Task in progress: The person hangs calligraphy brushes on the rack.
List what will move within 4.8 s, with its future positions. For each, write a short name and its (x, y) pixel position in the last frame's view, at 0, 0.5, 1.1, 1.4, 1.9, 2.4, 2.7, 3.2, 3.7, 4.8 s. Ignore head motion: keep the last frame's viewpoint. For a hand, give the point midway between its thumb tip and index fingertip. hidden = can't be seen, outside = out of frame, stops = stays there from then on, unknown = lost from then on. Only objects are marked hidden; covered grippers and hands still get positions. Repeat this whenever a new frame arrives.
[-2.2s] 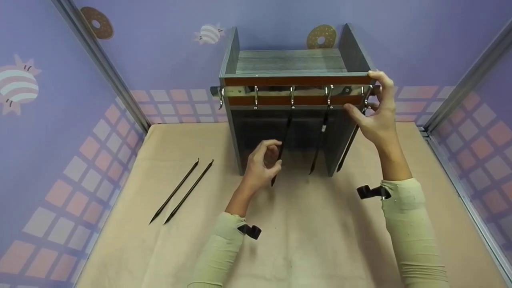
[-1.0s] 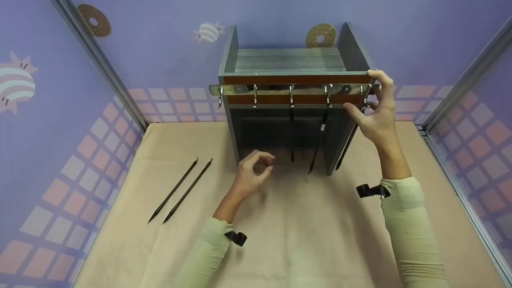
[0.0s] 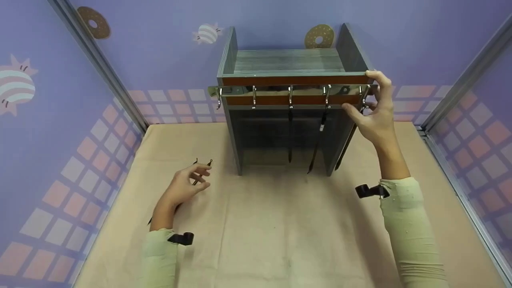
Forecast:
black calligraphy brush: (187, 192) (187, 192) (187, 192) (187, 192) (189, 192) (189, 192) (191, 187) (191, 182) (201, 176) (229, 164)
left hand: (208, 173) (195, 178) (194, 180) (194, 181) (195, 183) (194, 183) (193, 180) (193, 171) (201, 167) (228, 158)

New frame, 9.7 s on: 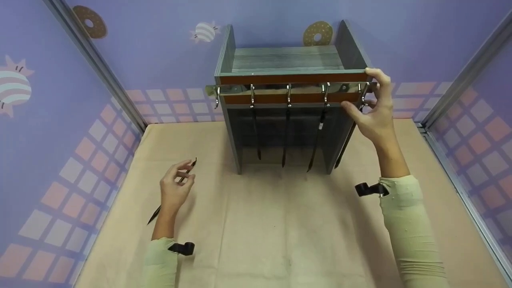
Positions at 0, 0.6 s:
left hand: (190, 165) (176, 174)

